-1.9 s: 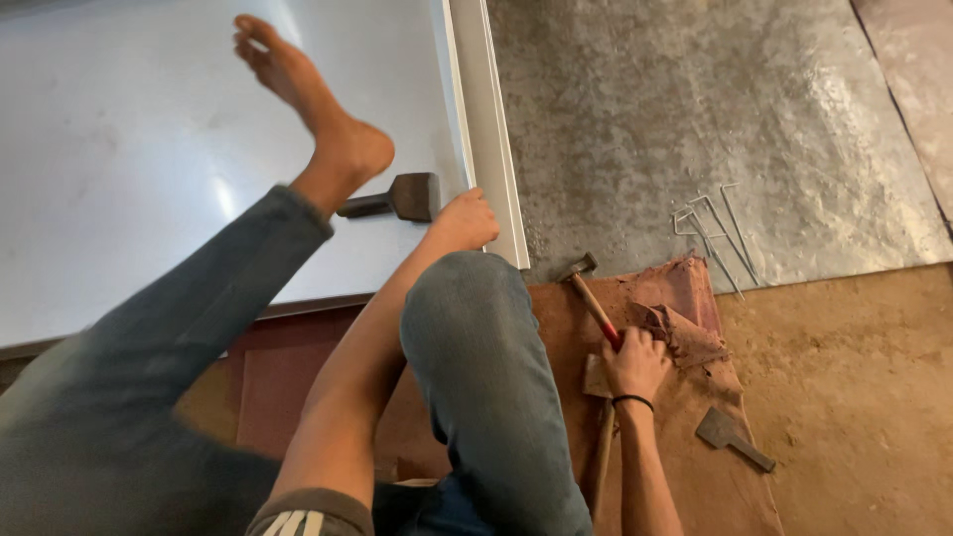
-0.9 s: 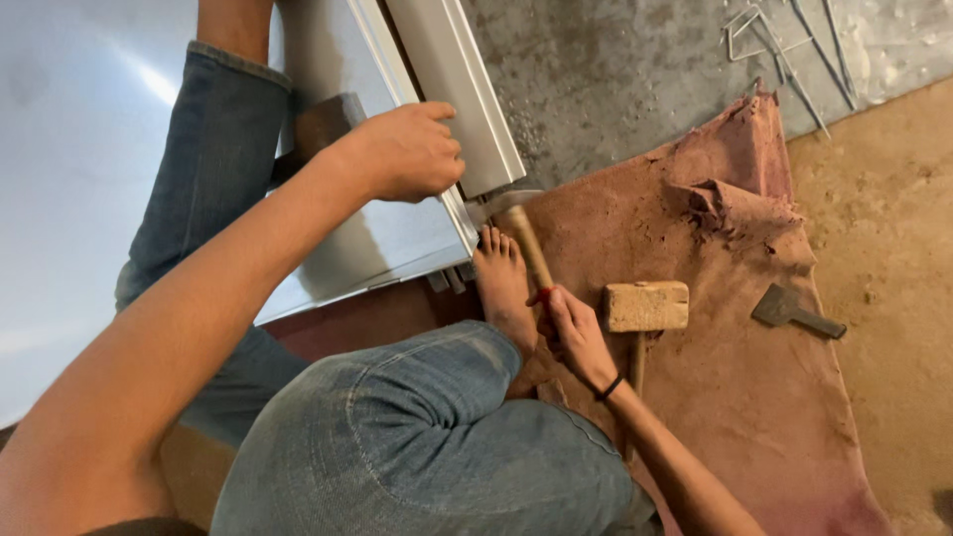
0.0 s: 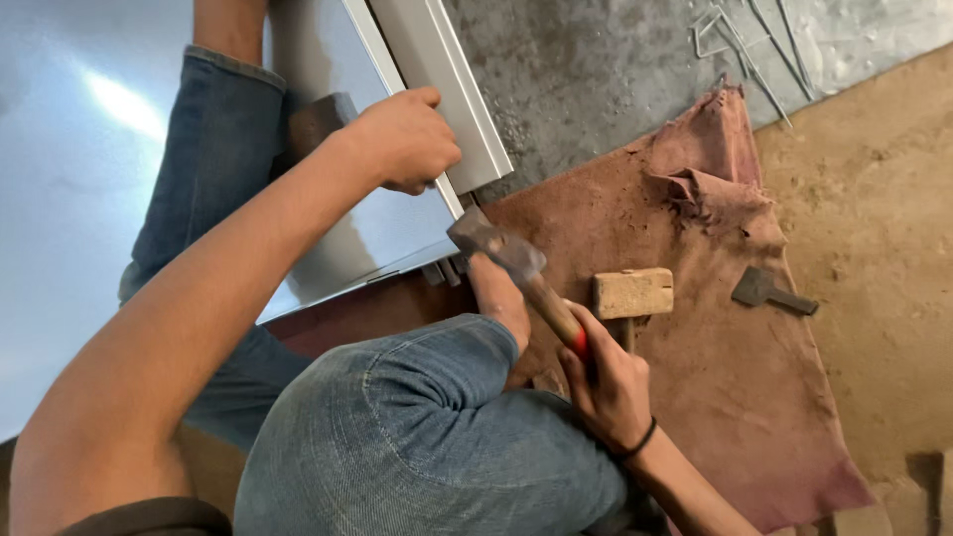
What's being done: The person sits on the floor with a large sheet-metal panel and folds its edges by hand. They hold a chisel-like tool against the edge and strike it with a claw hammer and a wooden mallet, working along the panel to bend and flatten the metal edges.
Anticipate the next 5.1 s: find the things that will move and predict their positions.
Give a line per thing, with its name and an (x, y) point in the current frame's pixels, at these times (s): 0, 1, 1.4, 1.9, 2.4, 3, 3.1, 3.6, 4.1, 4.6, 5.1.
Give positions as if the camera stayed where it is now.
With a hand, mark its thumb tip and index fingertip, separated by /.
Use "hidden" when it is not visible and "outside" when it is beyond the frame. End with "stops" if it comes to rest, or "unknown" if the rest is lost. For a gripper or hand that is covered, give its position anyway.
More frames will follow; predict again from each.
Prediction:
red-handled metal hammer: (536, 290) (506, 254) (684, 231) (673, 260) stops
wide dark steel chisel: (313, 128) (313, 128) (313, 128) (324, 127) (344, 218) (390, 220) (391, 222) (346, 148) (321, 92) (325, 99) outside
large sheet-metal panel with folded edges: (156, 164) (190, 86) (133, 146) (133, 146) (129, 165) (175, 140) (185, 155) (141, 160) (135, 129) stops
left hand: (412, 179)/(412, 172) (406, 190)/(412, 163) (404, 166)/(451, 121) (314, 180)/(285, 112) (342, 195)/(319, 253) (405, 201)/(365, 249) (413, 201)/(373, 248) (367, 121)/(332, 179) (339, 47)/(307, 108) (322, 71)/(309, 117) outside
right hand: (561, 342)/(569, 301) (526, 316)/(534, 307) (633, 288)/(653, 286) outside (433, 211)/(436, 183) (425, 237)/(435, 192) (414, 221)/(423, 178) (396, 147)/(398, 102) (376, 129)/(383, 74) (356, 71)/(356, 28) outside

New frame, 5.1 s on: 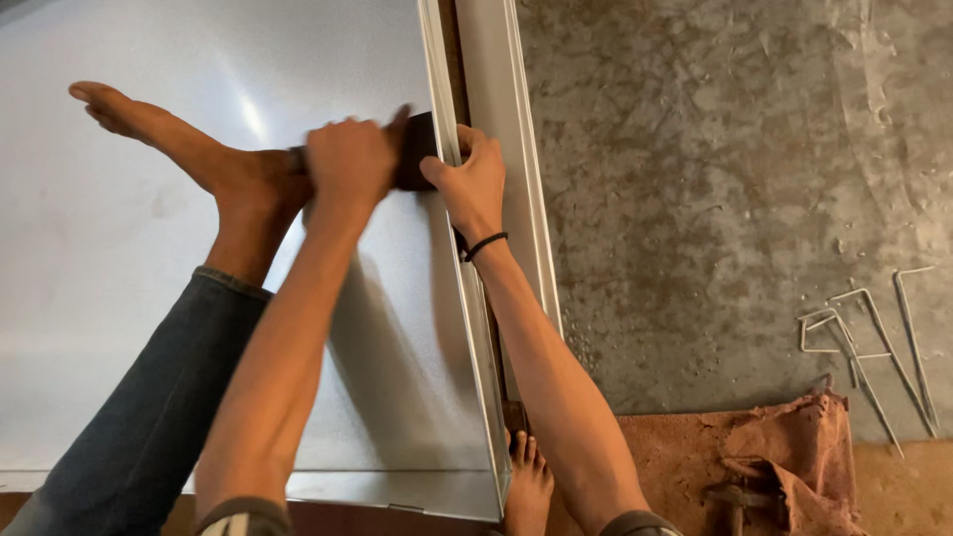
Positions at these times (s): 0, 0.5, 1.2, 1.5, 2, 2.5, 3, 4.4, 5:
wooden mallet: outside outside outside outside outside (661, 521) (924, 531) (735, 412) (675, 110)
wide dark steel chisel: (395, 155) (394, 101) (441, 379) (437, 364) (448, 329) (433, 360) (427, 358) (442, 393) (411, 416)
left hand: (403, 116)/(367, 175) (422, 40)/(379, 108) (460, 358)/(424, 381) (458, 340)/(420, 350) (462, 303)/(421, 303) (464, 338)/(411, 353) (458, 327)/(409, 354) (472, 396)/(426, 381) (441, 417)/(404, 390)
right hand: (432, 163)/(453, 132) (432, 153)/(449, 123) outside outside outside outside (738, 509)/(682, 504) (618, 457)/(624, 444) (685, 253)/(710, 230)

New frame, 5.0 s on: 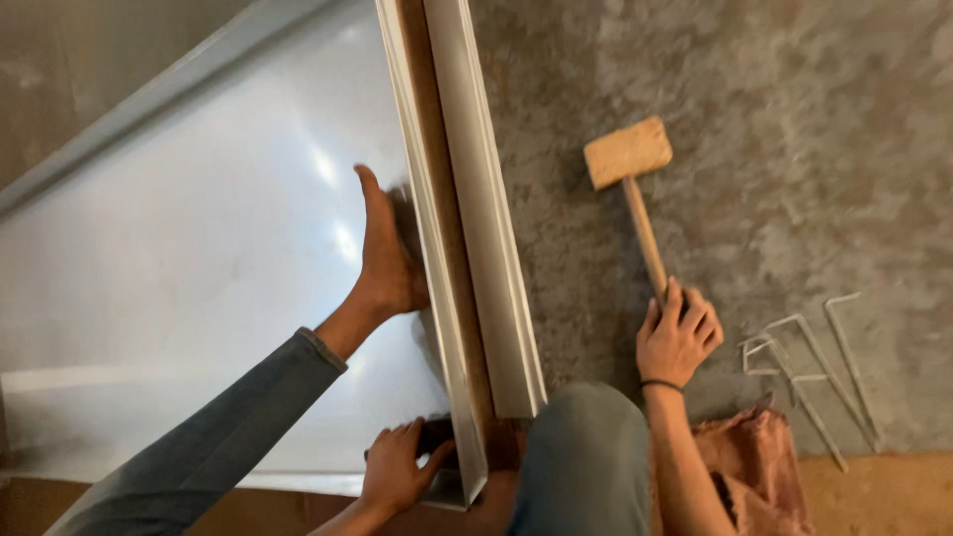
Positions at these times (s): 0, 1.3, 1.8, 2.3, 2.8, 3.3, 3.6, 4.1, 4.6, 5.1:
wooden mallet: (633, 176) outside outside outside outside outside outside outside (472, 156) (492, 238)
wide dark steel chisel: (426, 439) (335, 154) stops
large sheet-metal panel with folded edges: (223, 283) (223, 283) (263, 177) (259, 184) (254, 188) (242, 191) (238, 184) (256, 209) (269, 235) (271, 256)
left hand: (450, 441)/(422, 417) (372, 54)/(333, 45) (394, 7)/outside (391, 23)/outside outside outside outside (398, 48)/(389, 29) (403, 112)/(409, 89) (402, 89)/(400, 66)
right hand: (655, 296)/(674, 277) (484, 46)/outside outside outside outside outside outside (530, 43)/(519, 80) (502, 221)/(488, 250) (518, 312)/(505, 342)

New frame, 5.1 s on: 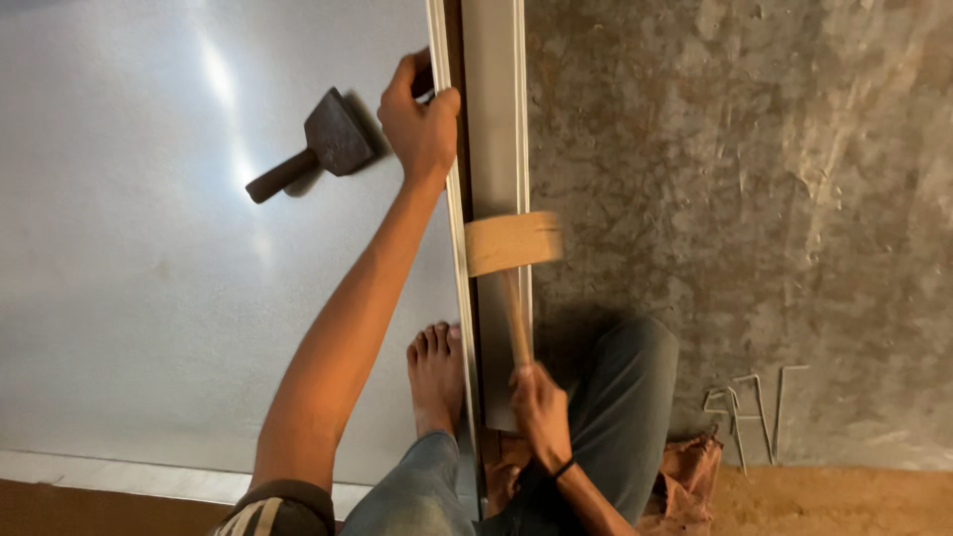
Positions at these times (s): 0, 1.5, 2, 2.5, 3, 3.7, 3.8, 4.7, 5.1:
wooden mallet: (512, 264) (560, 261) (558, 255) (797, 317) (560, 191) (490, 123) (487, 115) (829, 252) (877, 293)
wide dark steel chisel: (326, 143) (421, 303) (408, 232) (408, 244) (414, 251) (359, 103) (379, 73) (382, 44) (382, 13)
left hand: (446, 92)/(444, 53) (450, 287)/(404, 305) (442, 211)/(392, 254) (444, 233)/(395, 263) (445, 228)/(396, 259) (403, 76)/(353, 131) (412, 47)/(359, 103) (424, 20)/(371, 75) outside/(375, 30)
right hand: (538, 354)/(518, 374) (457, 328)/(471, 293) (538, 304)/(569, 299) (721, 387)/(685, 373) (544, 293)/(520, 312) (521, 219)/(502, 253) (516, 209)/(497, 243) (711, 206)/(662, 197) (800, 215)/(756, 206)

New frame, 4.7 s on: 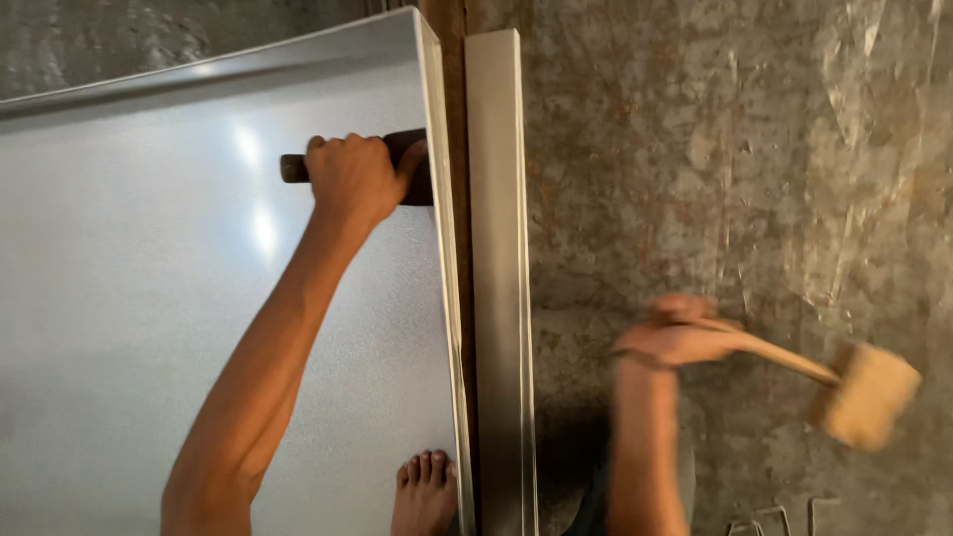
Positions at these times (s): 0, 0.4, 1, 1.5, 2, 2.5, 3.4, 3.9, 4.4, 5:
red-handled metal hammer: hidden hidden hidden hidden hidden (566, 193) (598, 170) (575, 216) (568, 81) (604, 56)
wooden mallet: (843, 386) (901, 436) (715, 254) stops
wide dark steel chisel: (387, 168) (388, 145) (336, 205) (334, 206) (334, 206) (334, 206) (341, 206) (335, 210) (328, 122) (349, 114)
large sheet-metal panel with folded edges: (223, 305) (223, 305) (223, 305) (194, 332) (173, 346) (172, 309) (163, 258) stops
left hand: (426, 151)/(375, 196) (427, 108)/(381, 159) (394, 242)/(370, 224) (461, 303)/(432, 266) (478, 180)/(439, 149) (448, 80)/(427, 20) (400, 177)/(365, 146) (355, 218)/(338, 222) (352, 108)/(349, 108) (377, 100)/(360, 106)
right hand: (713, 328)/(662, 315) (806, 347)/(760, 333) (763, 445)/(773, 446) outside (716, 513)/(712, 503) (584, 253)/(583, 257) (595, 229)/(594, 252) (579, 262)/(583, 276) (598, 124)/(576, 155) (601, 127)/(581, 150)

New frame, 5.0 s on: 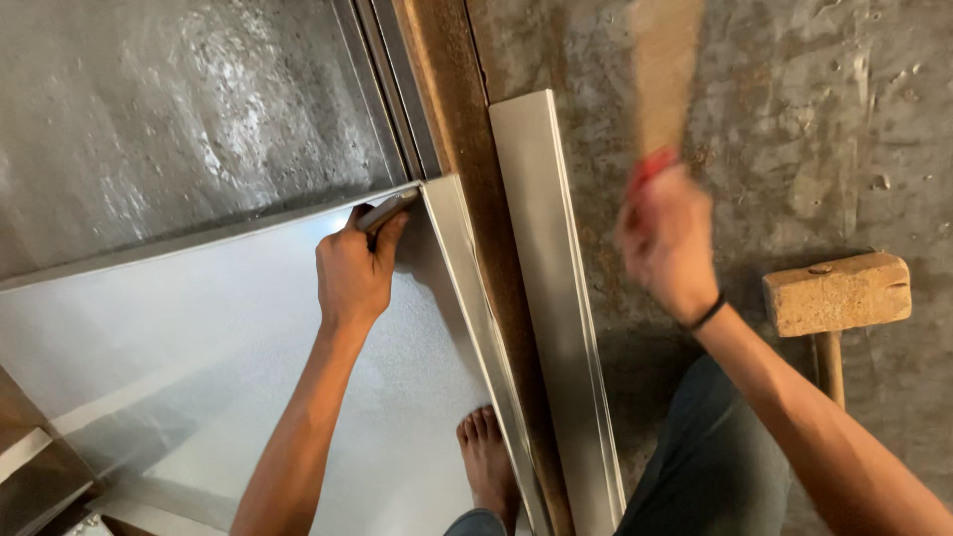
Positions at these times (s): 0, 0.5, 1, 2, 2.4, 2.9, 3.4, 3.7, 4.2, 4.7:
red-handled metal hammer: (663, 89) (758, 174) (691, 259) (601, 243) (664, 237) (743, 325) (624, 256) (636, 244) (543, 238) (698, 244)
wide dark steel chisel: (380, 214) (364, 225) (387, 216) (379, 221) (352, 227) (375, 225) (374, 221) (381, 218) (377, 221) (394, 245)
left hand: (403, 214)/(388, 214) (387, 218)/(384, 211) (404, 215)/(390, 217) (399, 218)/(394, 208) (368, 226)/(364, 231) (394, 219)/(389, 217) (397, 217)/(387, 225) (398, 216)/(389, 224) (404, 217)/(394, 217) (390, 232)/(365, 283)
right hand: (665, 185)/(643, 207) (748, 254)/(700, 257) (635, 302)/(594, 313) (558, 319)/(532, 330) (648, 317)/(612, 330) (632, 343)/(583, 342) (588, 328)/(553, 342) (585, 319)/(556, 341) (569, 308)/(544, 328) (683, 295)/(638, 317)

